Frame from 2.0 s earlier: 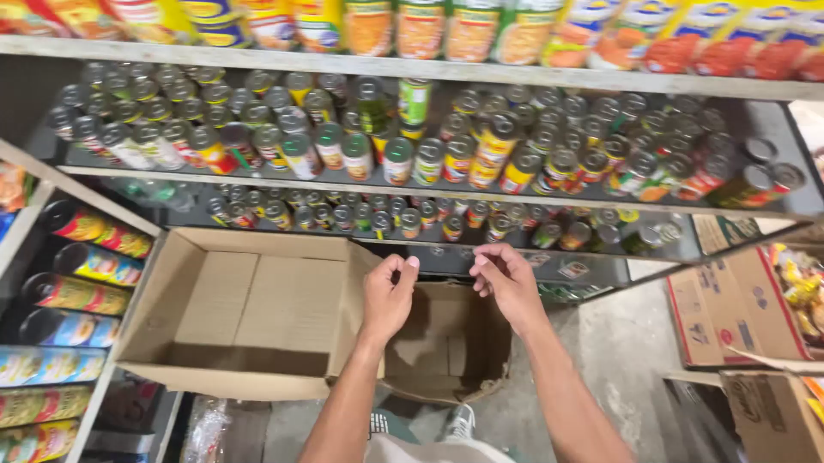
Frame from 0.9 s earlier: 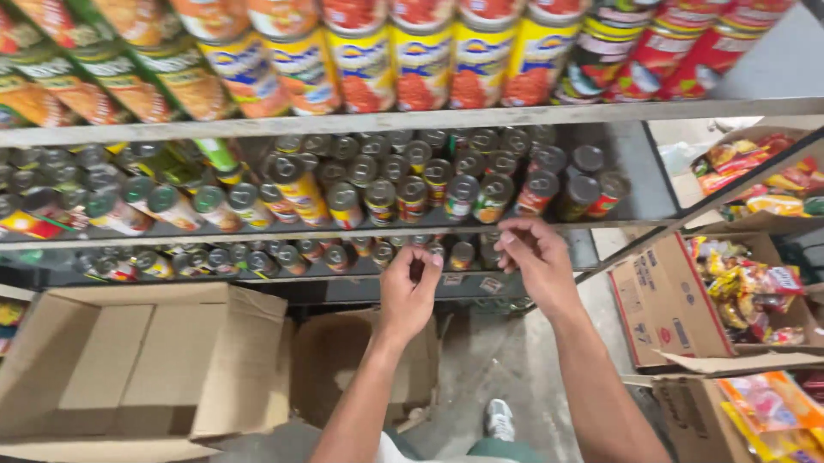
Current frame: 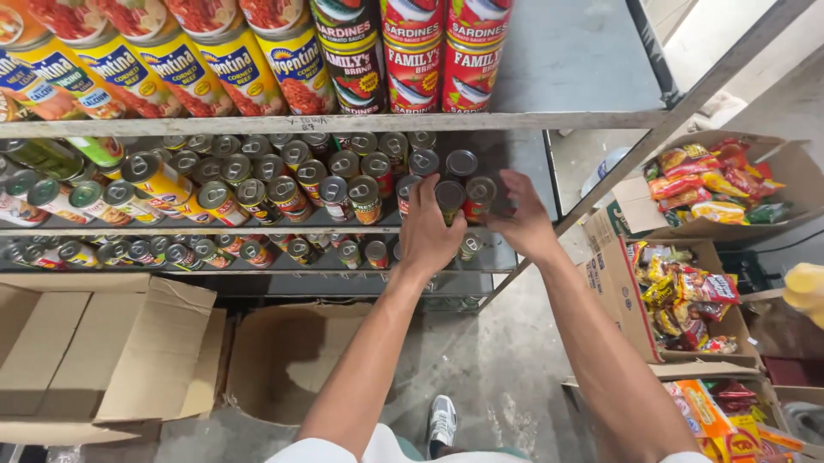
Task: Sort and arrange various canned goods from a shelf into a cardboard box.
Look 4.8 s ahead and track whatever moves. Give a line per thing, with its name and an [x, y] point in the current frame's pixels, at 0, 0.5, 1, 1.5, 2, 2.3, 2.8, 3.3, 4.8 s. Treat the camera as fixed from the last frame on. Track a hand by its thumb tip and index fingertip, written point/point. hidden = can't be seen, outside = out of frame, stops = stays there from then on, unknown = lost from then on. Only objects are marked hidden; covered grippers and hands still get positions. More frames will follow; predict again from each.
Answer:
yellow and black can of peas: [448, 201] [455, 200] [457, 196] [378, 246] [241, 275] [144, 281] [46, 298] outside [52, 321]
red San Marino can: [479, 198] [485, 199] [515, 201] [477, 231] [276, 267] [185, 263] [55, 279] outside [45, 307]
left hand: [461, 213]/[433, 172] [468, 216]/[441, 187] [477, 204]/[443, 174] [340, 213]/[376, 213] [211, 255]/[217, 248] [76, 284]/[101, 251] outside/[6, 268] outside [58, 330]/[50, 311]
right hand: [484, 221]/[505, 173] [482, 219]/[493, 179] [509, 193]/[515, 175] [503, 200]/[451, 207] [281, 253]/[268, 233] [188, 262]/[199, 228] [73, 264]/[65, 262] outside [91, 315]/[84, 308]

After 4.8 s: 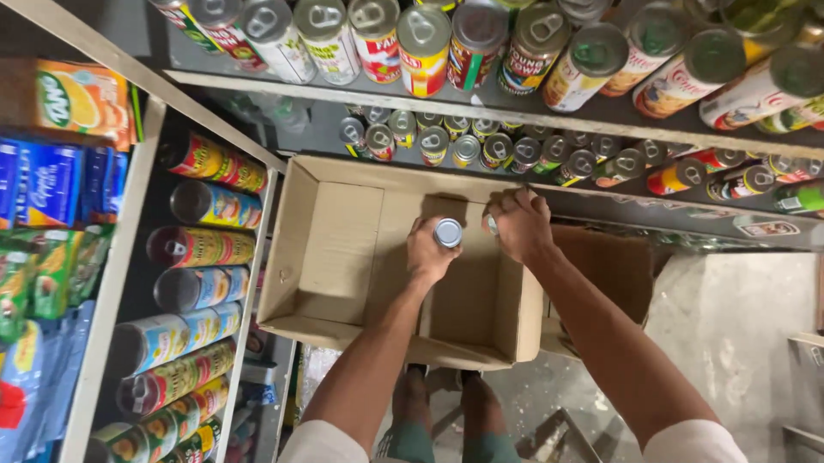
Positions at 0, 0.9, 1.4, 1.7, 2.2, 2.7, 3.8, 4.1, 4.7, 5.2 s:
yellow and black can of peas: [447, 234] [469, 221] [475, 217] [484, 215] [488, 214] [488, 214] [490, 213] [476, 216] [504, 237] hidden
red San Marino can: [492, 224] [512, 215] [512, 215] [512, 215] [512, 215] [512, 215] [512, 214] [508, 216] [517, 208] [517, 208]
left hand: [459, 247]/[446, 220] [474, 234]/[467, 212] [481, 223]/[476, 204] [486, 223]/[473, 205] [469, 229]/[446, 201] [414, 280]/[375, 232] [492, 223]/[483, 204] [462, 210]/[462, 203] [512, 251]/[505, 224] [509, 222]/[509, 220]
right hand: [505, 235]/[492, 223] [517, 242]/[523, 229] [523, 250]/[531, 232] [521, 243]/[533, 222] [518, 244]/[541, 219] [528, 246]/[539, 224] [495, 255]/[510, 217] [507, 241]/[516, 209] [499, 262]/[504, 248] [513, 244]/[507, 233]

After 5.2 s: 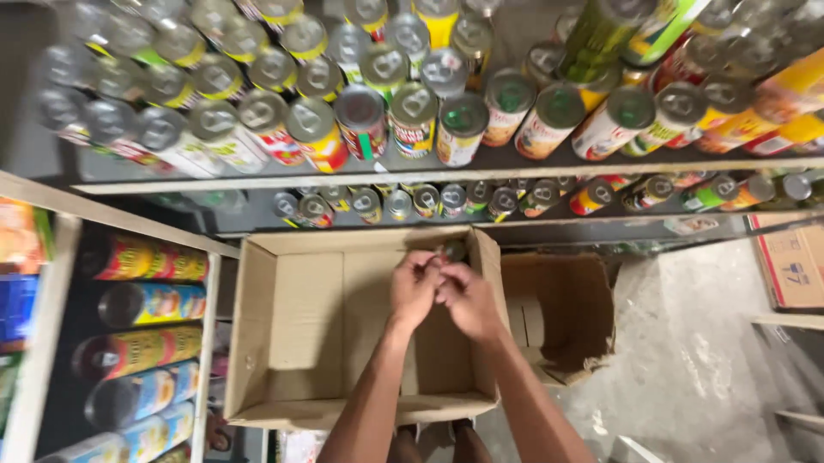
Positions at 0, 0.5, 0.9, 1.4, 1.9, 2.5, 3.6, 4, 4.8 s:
yellow and black can of peas: hidden hidden hidden hidden hidden [688, 191] [688, 191] [705, 176] [717, 212]
left hand: [437, 263]/[438, 260] [507, 319]/[545, 270] [619, 257]/[605, 272] outside outside outside outside outside outside
right hand: [443, 283]/[438, 274] [620, 294]/[480, 262] [764, 324]/[728, 284] outside outside outside outside outside outside

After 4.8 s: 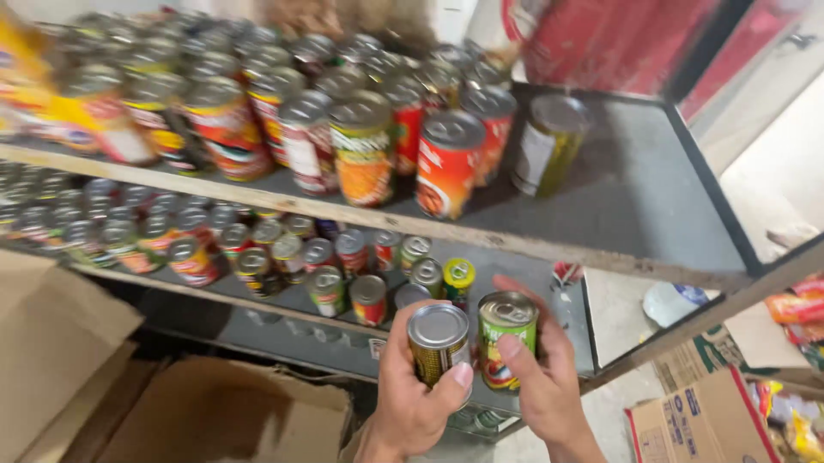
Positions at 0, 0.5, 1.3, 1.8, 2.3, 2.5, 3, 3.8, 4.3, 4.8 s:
yellow and black can of peas: [439, 347] [66, 289] hidden outside outside outside outside outside outside outside
green Fresca can: [506, 340] hidden hidden hidden hidden hidden outside outside outside outside

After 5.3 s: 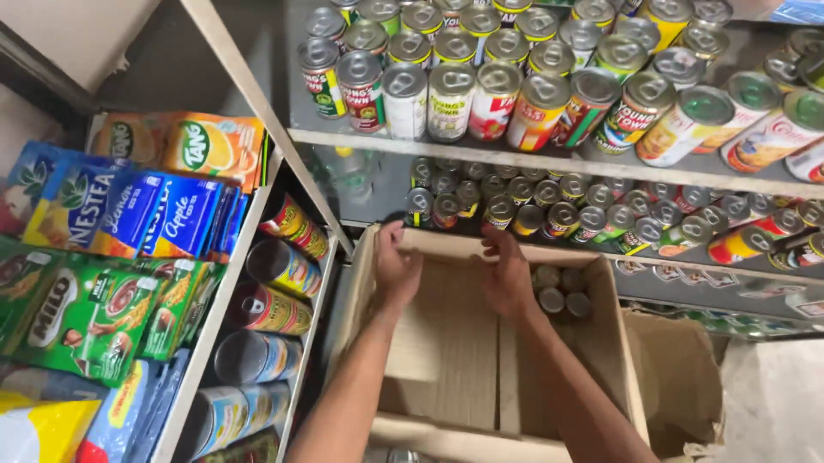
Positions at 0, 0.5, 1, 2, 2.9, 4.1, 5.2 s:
green and yellow sardine can: [418, 207] [418, 207] [399, 189] [481, 295] [510, 328] hidden hidden
red sardine can: [445, 212] [445, 212] [427, 193] [531, 297] [524, 301] hidden [517, 285]
green and yellow sardine can: hidden [405, 157] [405, 157] [405, 157] [405, 157] hidden [413, 141]
small silver-topped sardine can: hidden hidden [444, 218] [444, 218] [444, 218] hidden [435, 141]
left hand: [413, 252]/[398, 227] [408, 202]/[387, 164] [414, 180]/[402, 154] [486, 311]/[468, 276] [511, 346]/[493, 314] [424, 225]/[418, 208] [425, 147]/[411, 122]
right hand: [488, 261]/[487, 238] [431, 216]/[451, 190] [419, 187]/[450, 171] [529, 296]/[538, 272] [519, 318]/[531, 294] [480, 257]/[479, 229] [420, 156]/[445, 137]

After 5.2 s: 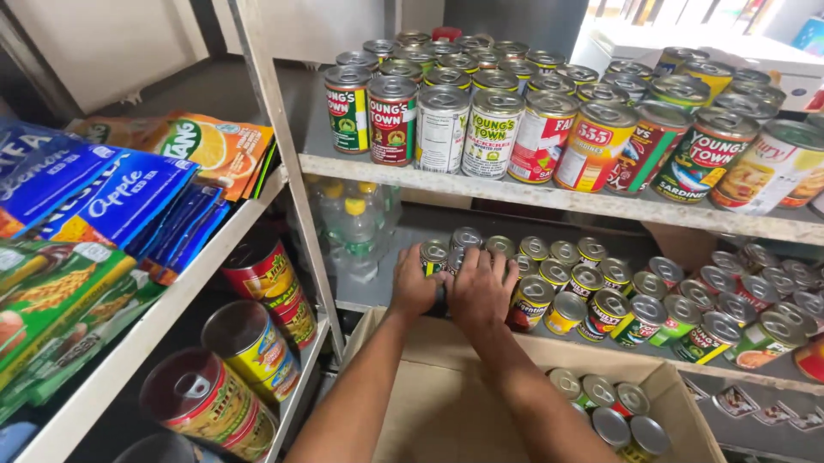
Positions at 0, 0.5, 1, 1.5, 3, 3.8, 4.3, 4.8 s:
green and yellow sardine can: [434, 257] [410, 261] [471, 400] outside outside stops
small silver-topped sardine can: [457, 264] [453, 283] [526, 446] outside outside outside outside outside
dark red and yellow can: [529, 301] [529, 301] [529, 301] [529, 301] [529, 301] [529, 301] [529, 301] [574, 358]
left hand: [443, 274]/[428, 244] [432, 270]/[404, 250] [490, 416]/[456, 373] outside outside [472, 455]/[450, 411] [488, 383]/[473, 353] [515, 367]/[491, 337]
right hand: [441, 276]/[471, 256] [443, 297]/[470, 265] [523, 459]/[551, 402] outside outside outside [536, 405]/[567, 374] [531, 393]/[561, 357]

